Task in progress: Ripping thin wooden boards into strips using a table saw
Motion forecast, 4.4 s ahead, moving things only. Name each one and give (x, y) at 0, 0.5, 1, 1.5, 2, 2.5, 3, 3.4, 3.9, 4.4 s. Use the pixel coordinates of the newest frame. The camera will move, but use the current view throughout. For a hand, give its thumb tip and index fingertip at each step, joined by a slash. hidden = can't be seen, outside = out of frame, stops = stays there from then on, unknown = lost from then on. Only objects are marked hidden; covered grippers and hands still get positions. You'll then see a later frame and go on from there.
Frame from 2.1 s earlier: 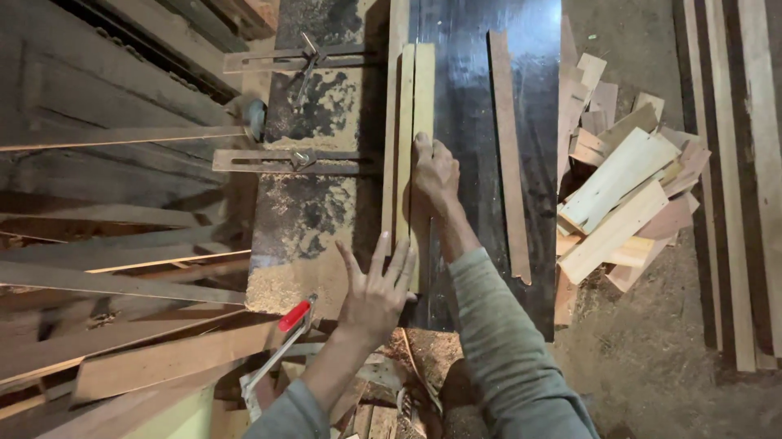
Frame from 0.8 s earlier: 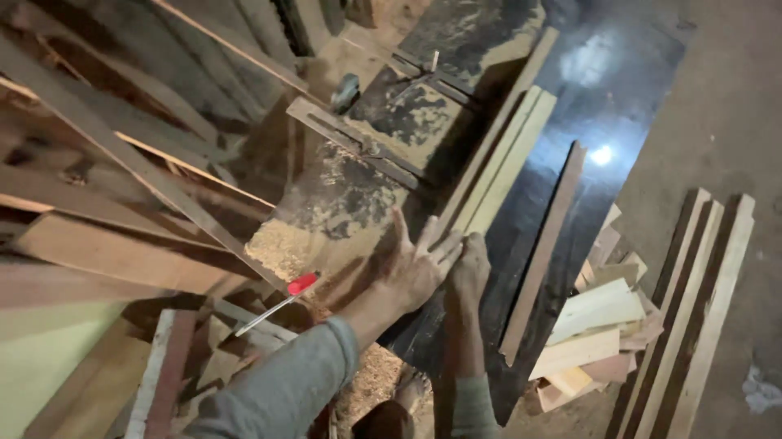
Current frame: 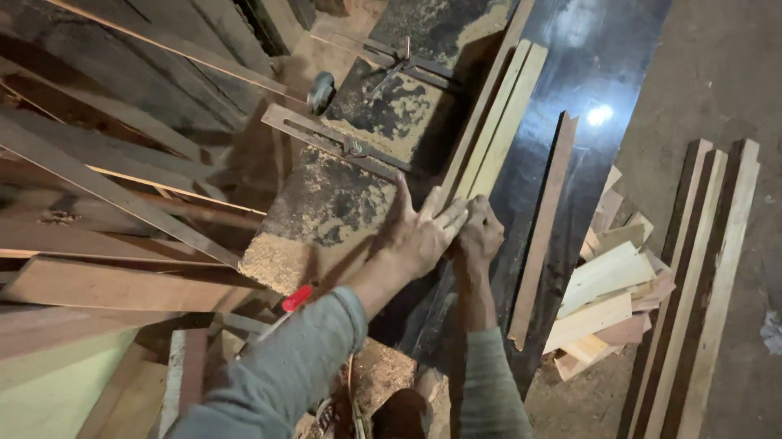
pale wooden board: (489, 144) (495, 132) (489, 128) (491, 119) (489, 107) (495, 96) (499, 82) (505, 50) (509, 25) (518, 40)
left hand: (441, 235)/(464, 218) (444, 224)/(465, 205) (449, 218)/(470, 190) (455, 205)/(476, 177) (460, 189)/(479, 164) (466, 177)/(484, 152) (470, 160)/(490, 135) (483, 119)/(506, 93) (514, 54)/(520, 43) (572, 40)/(550, 25)
right hand: (476, 197)/(472, 198) (482, 188)/(467, 199) (486, 175)/(474, 180) (491, 163)/(477, 170) (498, 145)/(483, 152) (504, 132)/(488, 141) (511, 115)/(492, 126) (522, 71)/(507, 86) (638, 139)/(617, 146) (682, 365)/(665, 350)

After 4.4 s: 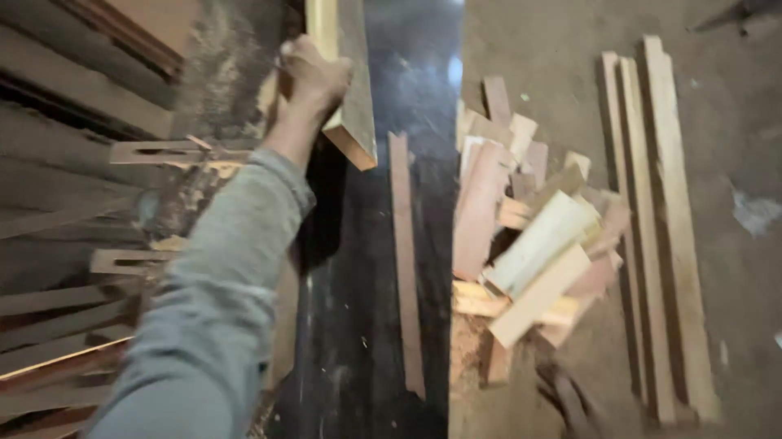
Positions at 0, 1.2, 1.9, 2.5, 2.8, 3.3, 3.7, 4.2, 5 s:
pale wooden board: (342, 55) (518, 263) stops
pale wooden board: hidden outside (283, 431) (290, 372) (292, 354) (300, 326) (282, 336) (286, 319) (282, 304)
left hand: (343, 65)/(320, 55) outside outside outside outside (306, 435)/(301, 407) outside outside outside
right hand: (557, 363)/(546, 345) outside (271, 427)/(282, 422) (291, 359)/(292, 369) (286, 342)/(288, 356) (297, 313)/(300, 313) (287, 314)/(294, 318) (295, 286)/(303, 288) (277, 275)/(313, 244)

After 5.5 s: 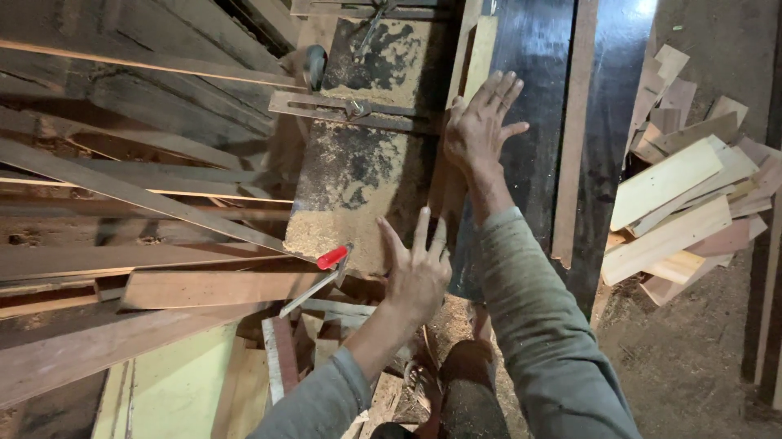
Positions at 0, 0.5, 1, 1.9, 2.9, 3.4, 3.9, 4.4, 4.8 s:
pale wooden board: (467, 122) (468, 109) (472, 113) (469, 105) (474, 79) (478, 66) (477, 59) (478, 54) (481, 52)
notched wooden push stick: (574, 128) (574, 128) (577, 112) (516, 213) (516, 220) (519, 209) (518, 193) (520, 182) (525, 207)
left hand: (445, 262)/(442, 263) (443, 250)/(443, 248) (443, 246)/(457, 208) (449, 232)/(457, 183) (457, 202)/(464, 151) (460, 190)/(468, 136) (461, 178)/(469, 125) (463, 164)/(469, 110) (464, 141)/(471, 102)
right hand: (462, 97)/(501, 75) (461, 90)/(503, 68) (553, 174)/(569, 171) (516, 223)/(513, 200) (519, 232)/(511, 208) (520, 218)/(513, 194) (521, 206)/(514, 181) (522, 193)/(517, 168) (527, 216)/(516, 192)

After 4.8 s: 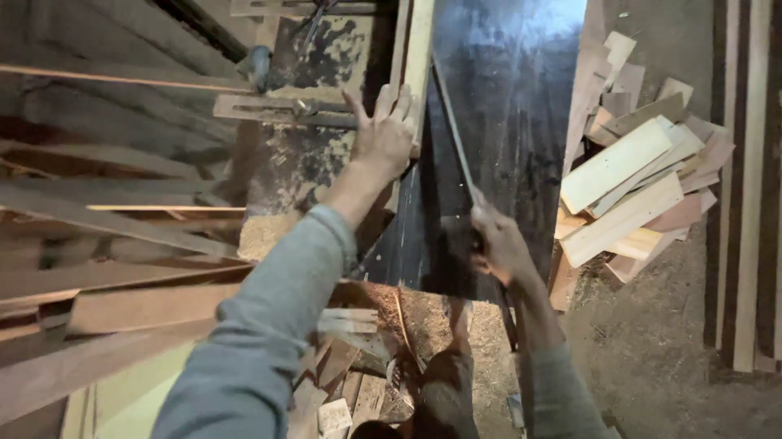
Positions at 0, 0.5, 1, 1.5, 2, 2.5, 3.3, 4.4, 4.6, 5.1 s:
pale wooden board: (418, 46) (416, 42) (415, 32) (416, 24) (418, 18) (421, 10) outside (559, 145) (443, 274) (397, 258)
notched wooden push stick: (474, 198) (470, 192) (465, 203) (464, 207) (464, 196) (467, 177) (499, 79) (526, 113) (531, 120) (531, 120)
left hand: (411, 136)/(415, 96) (416, 142)/(415, 91) (414, 122)/(420, 73) (415, 114)/(420, 60) (418, 97)/(420, 45) (422, 87)/(422, 28) outside (325, 130)/(420, 150) (446, 430)/(411, 338) (390, 378)/(385, 369)
right hand: (475, 207)/(465, 184) (471, 203)/(462, 180) (469, 218)/(460, 193) (471, 228)/(459, 201) (468, 212)/(460, 187) (471, 189)/(461, 166) (495, 95)/(508, 73) (522, 231)/(554, 230) (431, 266)/(445, 256) (394, 236)/(398, 240)

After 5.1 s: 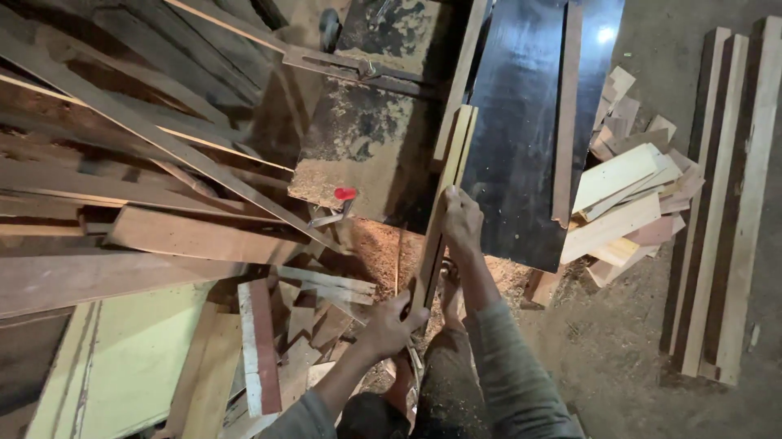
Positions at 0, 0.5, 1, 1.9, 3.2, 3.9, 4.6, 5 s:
pale wooden board: (445, 207) (453, 162) (459, 132) (466, 110) (470, 76) (477, 66) stops
left hand: (425, 311)/(417, 306) (431, 266)/(425, 266) (445, 231)/(438, 245) (430, 241)/(447, 199) (434, 199)/(444, 181) (443, 177)/(446, 168) (442, 163)/(449, 152) (448, 154)/(464, 127)
right hand: (449, 185)/(445, 194) (458, 145)/(454, 156) (467, 124)/(464, 144) (469, 101)/(463, 112) (459, 125)/(452, 132) (464, 105)/(454, 119) (467, 91)/(453, 114) (463, 151)/(468, 132)

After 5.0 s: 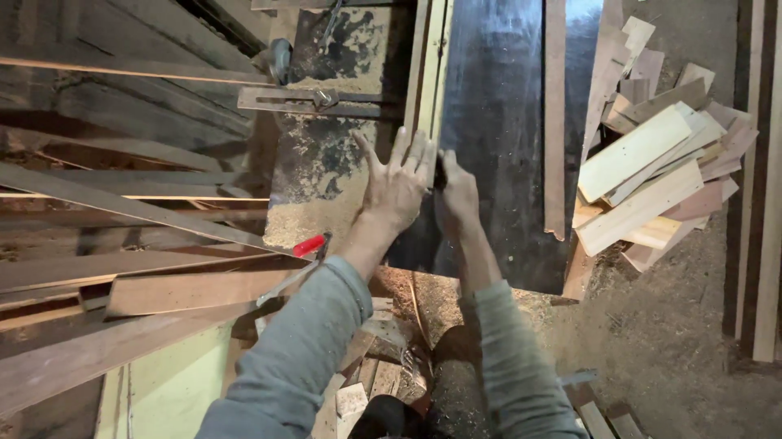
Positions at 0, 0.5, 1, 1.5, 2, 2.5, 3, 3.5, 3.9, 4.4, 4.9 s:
pale wooden board: (431, 71) (434, 65) (440, 54) (439, 30) (441, 21) (443, 14) (442, 2) (442, 3) outside outside outside
left hand: (419, 180)/(432, 147) (423, 171)/(431, 131) (429, 159)/(437, 113) (434, 148)/(438, 102) (434, 132)/(441, 86) (437, 119)/(441, 72) (432, 106)/(441, 59) (430, 96)/(442, 45) (433, 84)/(445, 35) (435, 80)/(447, 18) (451, 4)/outside
right hand: (438, 172)/(441, 149) (462, 196)/(456, 191) (523, 208)/(555, 189) (516, 204)/(554, 187) (516, 204)/(553, 187) (515, 201)/(554, 186) (528, 200)/(551, 187) (535, 204)/(551, 188) (536, 195)/(549, 184) (540, 163)/(558, 148) (542, 151)/(555, 135)

